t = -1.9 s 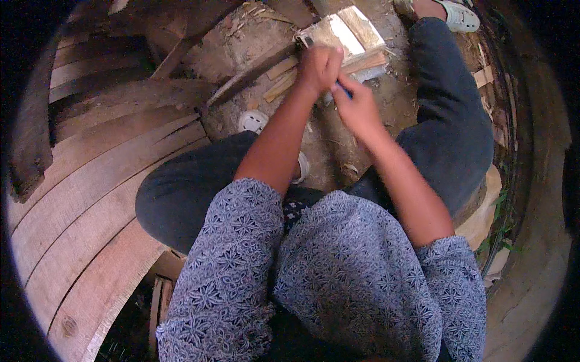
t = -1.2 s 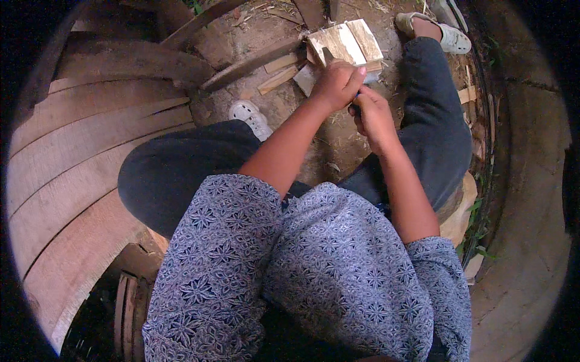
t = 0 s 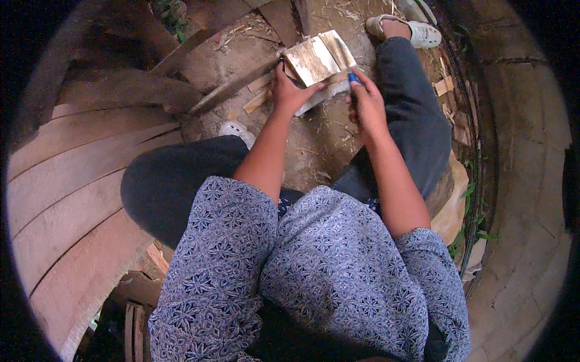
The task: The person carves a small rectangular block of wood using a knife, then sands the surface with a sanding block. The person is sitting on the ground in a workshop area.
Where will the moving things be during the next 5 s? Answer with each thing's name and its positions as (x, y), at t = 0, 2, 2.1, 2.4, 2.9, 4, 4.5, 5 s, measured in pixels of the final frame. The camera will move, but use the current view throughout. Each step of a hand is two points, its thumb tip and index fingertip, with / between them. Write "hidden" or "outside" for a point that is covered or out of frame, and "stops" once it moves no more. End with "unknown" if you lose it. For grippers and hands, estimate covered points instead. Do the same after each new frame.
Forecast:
pale wooden box block: (319, 58) (329, 59) (328, 60) (333, 65) (326, 72) (322, 85) (314, 101) (308, 112)
blue-handled metal file: (353, 78) (444, 34) (440, 38) (404, 91) (364, 90) (328, 79) (347, 99) (340, 90)
left hand: (319, 88)/(278, 64) (339, 93)/(318, 91) (338, 97)/(317, 95) (337, 88)/(316, 91) (334, 92)/(317, 94) (304, 100)/(299, 99) (300, 123)/(293, 118) (327, 155)/(321, 143)
right hand: (353, 84)/(353, 71) (475, 58)/(465, 36) (471, 65)/(462, 43) (415, 77)/(411, 59) (393, 94)/(383, 69) (343, 66)/(332, 52) (370, 97)/(346, 79) (340, 107)/(326, 91)

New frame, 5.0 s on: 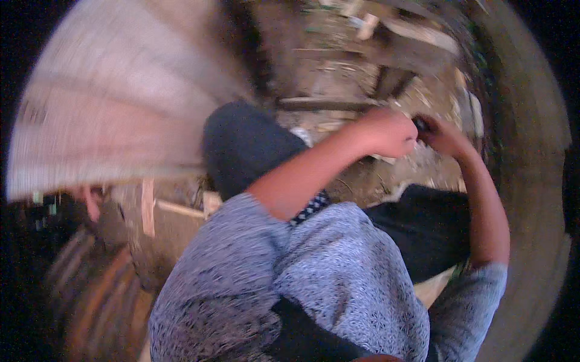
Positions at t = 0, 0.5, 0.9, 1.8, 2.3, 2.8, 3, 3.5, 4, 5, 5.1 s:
pale wooden box block: (382, 137) (380, 138) (380, 138) (380, 138) (369, 139) (377, 131) (379, 129) (387, 136) (376, 133) (376, 138) (384, 138)
blue-handled metal file: (420, 125) (416, 146) (415, 147) (412, 143) (433, 145) (430, 145) (428, 147) (430, 142) (445, 110) (438, 144) (441, 148)
left hand: (409, 147)/(404, 142) (365, 211)/(367, 212) (354, 201)/(348, 205) (387, 140)/(371, 150) (357, 143)/(348, 142) (366, 126)/(357, 122) (376, 121)/(367, 111) (389, 133)/(383, 117) (383, 105)/(372, 113) (387, 122)/(381, 111) (392, 114)/(387, 108)
right hand: (416, 134)/(411, 123) (426, 166)/(419, 148) (427, 171)/(420, 156) (418, 161)/(415, 157) (440, 147)/(437, 148) (434, 144)/(432, 147) (436, 139)/(432, 142) (438, 133)/(432, 137) (457, 116)/(451, 118) (443, 124)/(443, 132) (448, 116)/(449, 125)

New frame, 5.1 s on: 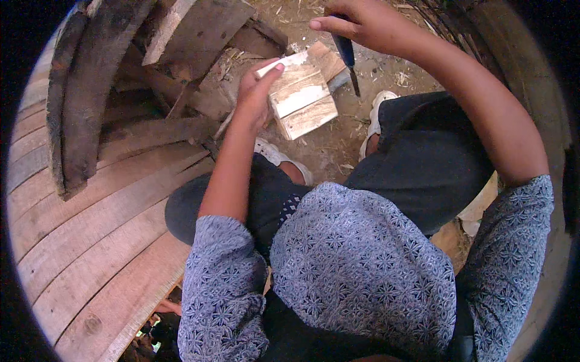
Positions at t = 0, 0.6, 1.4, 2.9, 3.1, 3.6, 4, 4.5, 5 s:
pale wooden box block: (298, 95) (236, 84) (234, 102) (214, 87) (237, 82) (289, 94) (288, 84) (318, 32) (360, 3)
blue-handled metal file: (347, 56) (297, 45) (283, 39) (338, 31) (365, 24) (376, 51) (365, 66) (406, 50) (426, 58)
left hand: (283, 67)/(279, 63) (254, 107)/(202, 65) (220, 104)/(198, 70) (235, 113)/(187, 82) (225, 96)/(198, 70) (209, 78)/(255, 62) (217, 76)/(257, 59) (250, 95)/(249, 68) outside
right hand: (312, 22)/(334, 23) (253, 73)/(289, 57) (241, 60)/(261, 60) (289, 53)/(308, 52) (320, 39)/(336, 41) (337, 60)/(349, 69) (334, 94)/(342, 79) (348, 23)/(360, 30) (380, 7)/(390, 22)

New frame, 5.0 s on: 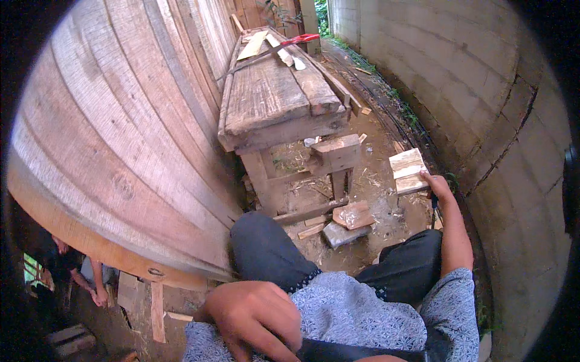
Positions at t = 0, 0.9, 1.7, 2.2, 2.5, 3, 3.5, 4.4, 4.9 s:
pale wooden box block: (410, 171) (406, 167) (399, 182) (401, 185) (398, 183) (398, 183) (397, 183) (355, 215) (356, 207)
blue-handled metal file: (434, 202) (429, 200) (430, 185) (433, 183) (430, 183) (429, 183) (428, 182) (400, 177) (402, 201)
left hand: outside/(293, 358) (318, 300)/(330, 294) (291, 170)/(308, 151) (338, 137)/(336, 118) (353, 153)/(352, 133) (348, 193)/(353, 169) (365, 244)/(378, 226) (341, 206)/(341, 217) (347, 209)/(340, 214)
right hand: (420, 172)/(421, 183) (420, 172)/(420, 181) (415, 183)/(417, 189) (417, 184)/(418, 189) (415, 183)/(416, 187) (413, 183)/(416, 187) (412, 183)/(415, 188) (388, 176)/(389, 181) (400, 184)/(407, 194)

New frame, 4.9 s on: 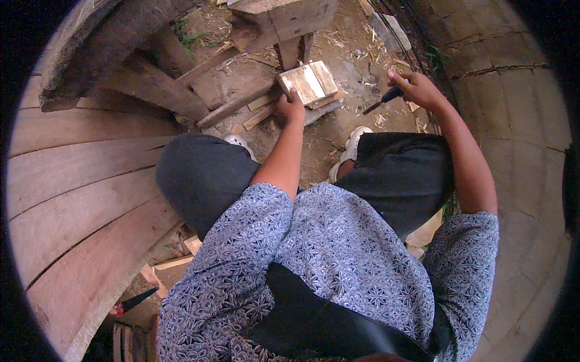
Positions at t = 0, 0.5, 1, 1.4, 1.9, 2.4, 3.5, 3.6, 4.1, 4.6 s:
blue-handled metal file: (387, 98) (381, 93) (335, 88) (311, 104) (314, 103) (310, 102) (308, 114) stops
left hand: (295, 89)/(286, 94) (306, 90)/(294, 81) (315, 90)/(305, 79) (305, 91)/(303, 99) (309, 87)/(317, 98) (302, 83)/(310, 93) (318, 111)/(308, 112) (318, 108)/(311, 112) (319, 109)/(310, 114) (315, 107)/(306, 111)
right hand: (387, 75)/(393, 85) (398, 95)/(395, 91) (338, 94)/(335, 98) (314, 112)/(310, 118) (318, 111)/(314, 107) (315, 106)/(312, 94) (313, 108)/(310, 113) (311, 111)/(310, 111) (308, 120)/(313, 113) (303, 119)/(310, 113)

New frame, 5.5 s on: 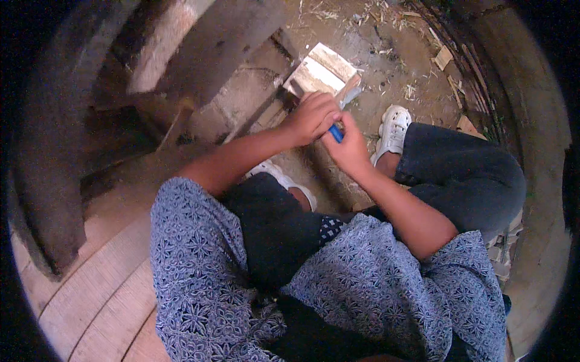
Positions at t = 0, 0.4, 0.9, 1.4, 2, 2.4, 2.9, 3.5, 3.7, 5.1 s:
blue-handled metal file: (329, 125) (343, 128) (329, 117) (378, 79) (310, 114) (242, 232) (246, 314) (239, 281) (240, 264) hidden
left hand: (336, 117)/(335, 113) (352, 123)/(349, 123) (336, 109)/(334, 100) (331, 131)/(316, 122) (298, 277)/(275, 257) (261, 258)/(235, 224) (246, 312)/(245, 306) (237, 275)/(235, 276) (236, 269)/(234, 269) (224, 255)/(218, 265)
right hand: (324, 134)/(333, 119) (339, 139)/(346, 121) (327, 121)/(333, 106) (367, 80)/(370, 80) (302, 104)/(280, 111) (264, 239)/(248, 223) (328, 79)/(317, 86) (345, 56)/(341, 59) (381, 30)/(374, 33) (445, 138)/(449, 132)

